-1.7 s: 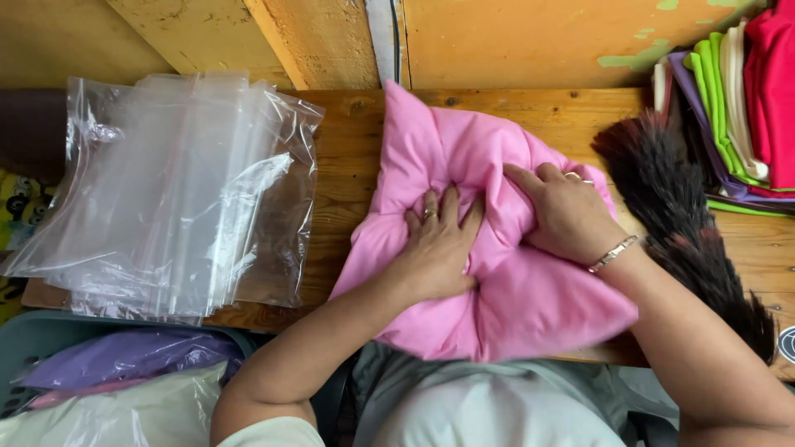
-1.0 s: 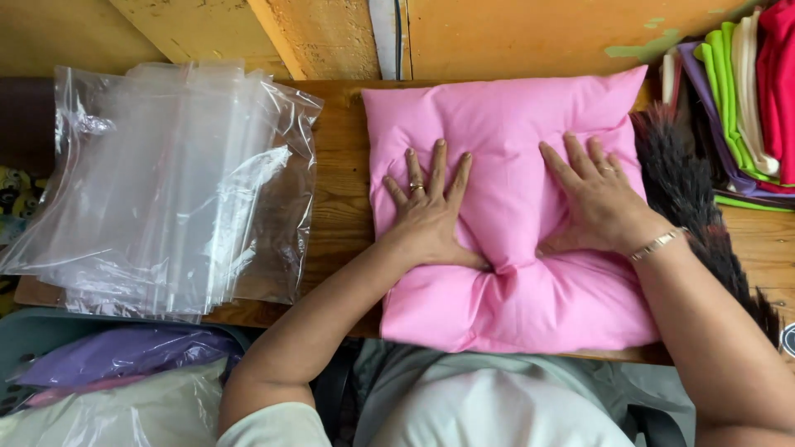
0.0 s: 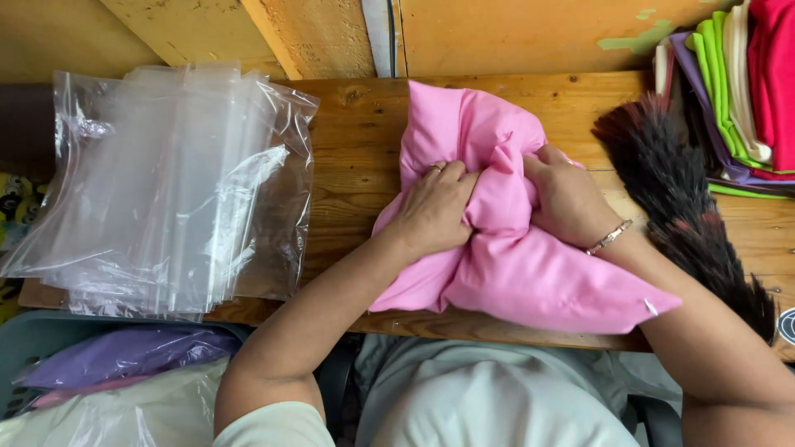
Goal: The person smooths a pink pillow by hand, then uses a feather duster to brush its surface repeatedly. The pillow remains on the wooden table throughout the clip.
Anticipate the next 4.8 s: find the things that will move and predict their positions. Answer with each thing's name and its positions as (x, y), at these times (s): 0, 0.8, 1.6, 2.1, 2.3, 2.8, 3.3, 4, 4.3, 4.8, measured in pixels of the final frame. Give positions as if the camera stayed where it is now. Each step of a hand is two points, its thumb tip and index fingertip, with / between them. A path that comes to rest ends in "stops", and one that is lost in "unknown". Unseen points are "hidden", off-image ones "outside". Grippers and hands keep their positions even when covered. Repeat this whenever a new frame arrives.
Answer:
pink pillow: (503, 223) (509, 214) (502, 230) (496, 231) (507, 237) (506, 223) (510, 211) (490, 221) (511, 212) (515, 206)
left hand: (469, 221)/(473, 194) (459, 233)/(482, 204) (480, 176)/(473, 156) (486, 180)/(480, 147) (483, 181)/(464, 164) (488, 189)/(475, 139) (479, 179)/(467, 129) (468, 187)/(457, 140) (453, 166)/(443, 152) (502, 320)/(504, 205)
right hand: (518, 209)/(507, 167) (546, 236)/(533, 205) (516, 227)/(502, 171) (479, 177)/(510, 130) (516, 165)/(515, 159) (516, 218)/(528, 172) (519, 167)/(545, 120) (477, 199)/(494, 155) (544, 154)/(563, 134) (539, 290)/(563, 201)

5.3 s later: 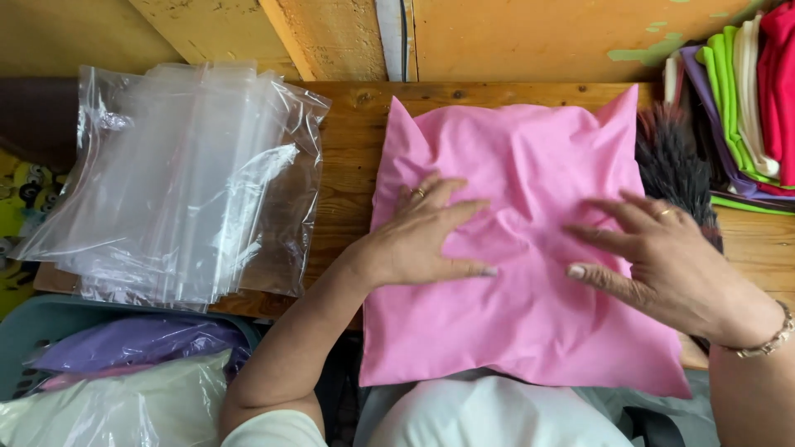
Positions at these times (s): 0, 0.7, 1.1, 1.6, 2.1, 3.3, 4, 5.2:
pink pillow: (519, 246) (511, 235) (514, 233) (516, 205) (525, 221) (481, 244) stops
left hand: (489, 279)/(494, 205) (489, 198)/(480, 180) (465, 171)/(451, 169) (429, 157)/(418, 175) (492, 203)/(475, 157) (516, 190)/(516, 146) (521, 217)/(501, 128) (514, 223)/(512, 136)
right hand: (579, 280)/(561, 232) (509, 162)/(517, 161) (544, 198)/(599, 130) (624, 146)/(616, 130) (531, 267)/(530, 214) (542, 171)/(552, 150) (544, 176)/(551, 167) (530, 159)/(524, 124)

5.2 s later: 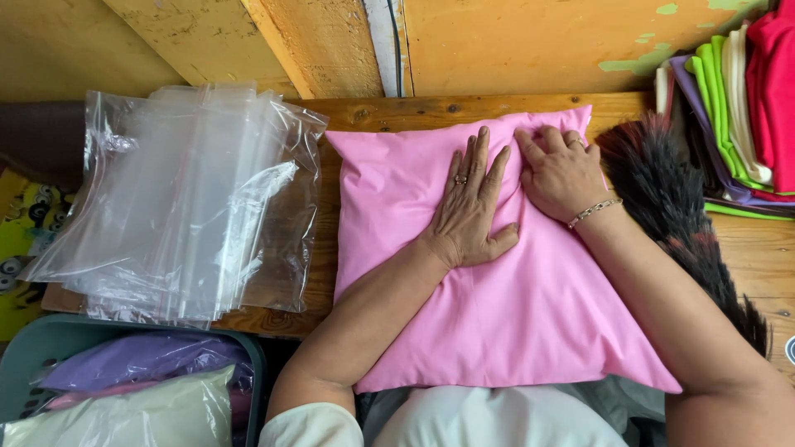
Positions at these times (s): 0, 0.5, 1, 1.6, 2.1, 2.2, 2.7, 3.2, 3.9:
pink pillow: (484, 255) (488, 254) (490, 256) (489, 206) (495, 209) (498, 210) (493, 205) (488, 220) (501, 212)
left hand: (511, 233)/(506, 149) (511, 223)/(499, 158) (436, 253)/(408, 161) (509, 248)/(494, 197) (511, 266)/(498, 198) (499, 268)/(495, 212) (468, 171)/(447, 124) (472, 183)/(463, 131) (478, 180)/(469, 158)
right hand: (526, 169)/(519, 135) (517, 168)/(546, 130) (532, 272)/(544, 177) (545, 262)/(543, 256) (533, 289)/(525, 258) (559, 263)/(558, 231) (496, 219)/(501, 163) (504, 212)/(501, 186) (520, 184)/(530, 152)

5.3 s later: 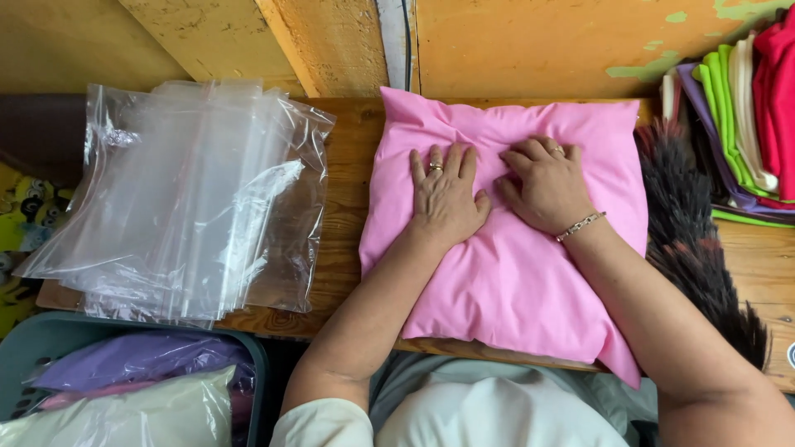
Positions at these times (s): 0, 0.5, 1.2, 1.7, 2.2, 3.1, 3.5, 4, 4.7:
pink pillow: (509, 227) (499, 226) (498, 235) (502, 230) (471, 220) (461, 233) (491, 237) (499, 230) (498, 231)
black feather duster: (692, 240) (692, 240) (692, 240) (692, 240) (752, 216) (587, 189) (653, 261) (642, 174) (616, 166)
left hand: (481, 197)/(471, 149) (492, 184)/(473, 167) (477, 198)/(481, 182) (585, 243)/(521, 168) (456, 265)/(488, 282) (489, 270)/(512, 251) (523, 288)/(502, 242) (549, 303)/(551, 242) (552, 308)/(557, 248)
right hand: (502, 183)/(504, 160) (538, 188)/(542, 167) (521, 211)/(531, 195) (655, 223)/(692, 210) (756, 268)/(756, 235) (577, 196)/(601, 198) (666, 277)/(667, 225) (637, 170)/(638, 165) (625, 186)/(630, 168)

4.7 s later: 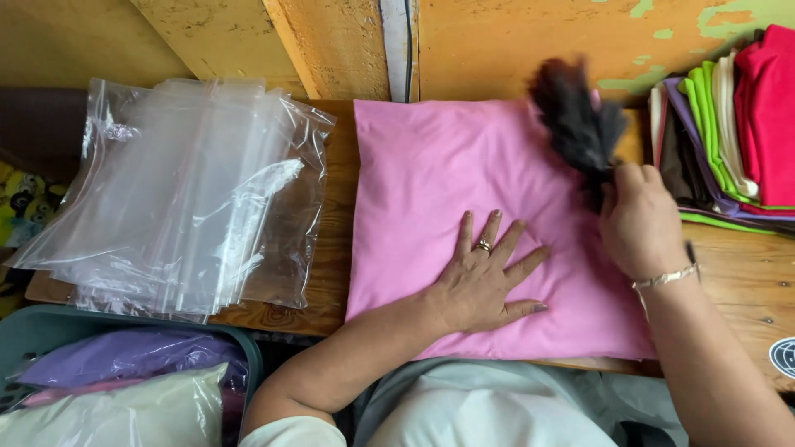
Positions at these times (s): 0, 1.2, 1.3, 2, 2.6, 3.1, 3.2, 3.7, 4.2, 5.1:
pink pillow: (491, 232) (496, 211) (496, 212) (491, 213) (492, 236) (492, 233) (491, 237) (512, 256) stops
black feather duster: (602, 168) (617, 252) (593, 269) (597, 204) (621, 213) (556, 192) (588, 174) (625, 194) (658, 215) (629, 241)
left hand: (543, 306)/(547, 249) (517, 241)/(502, 197) (525, 248)/(514, 190) (504, 263)/(499, 268) (476, 181)/(468, 151) (443, 182)/(416, 133) (448, 185)/(426, 145) (462, 213)/(433, 216) (506, 226)/(482, 178) (470, 195)/(464, 199)
right hand: (612, 190)/(617, 173) (614, 281)/(620, 236) (598, 287)/(584, 244) (572, 222)/(606, 196) (623, 230)/(610, 201) (559, 204)/(544, 190) (583, 181)/(573, 159) (630, 203)/(624, 175) (660, 230)/(648, 212) (615, 273)/(633, 229)

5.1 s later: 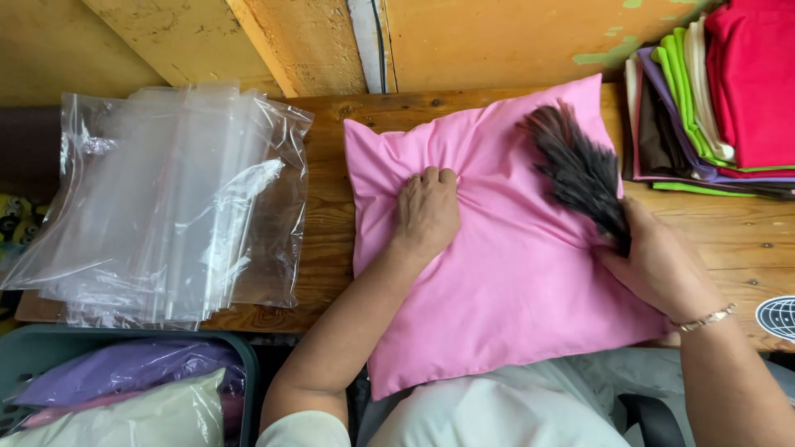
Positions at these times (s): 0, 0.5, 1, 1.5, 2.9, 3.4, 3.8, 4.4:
pink pillow: (497, 242) (486, 202) (504, 234) (503, 234) (492, 250) (491, 251) (493, 248) (489, 242)
black feather duster: (606, 214) (544, 82) (575, 176) (560, 190) (606, 166) (591, 174) (591, 180) (559, 230)
left hand: (451, 182)/(446, 187) (446, 195)/(437, 206) (472, 195)/(442, 148) (460, 190)/(437, 162) (481, 194)/(461, 146) (487, 201)/(479, 166) (497, 193)/(495, 161) (470, 182)/(468, 137)
right hand: (599, 248)/(614, 202) (549, 86)/(535, 68) (579, 187)/(559, 157) (564, 199)/(547, 175) (614, 175)/(596, 153) (591, 180)/(582, 155) (592, 189)/(578, 162) (568, 256)/(551, 211)

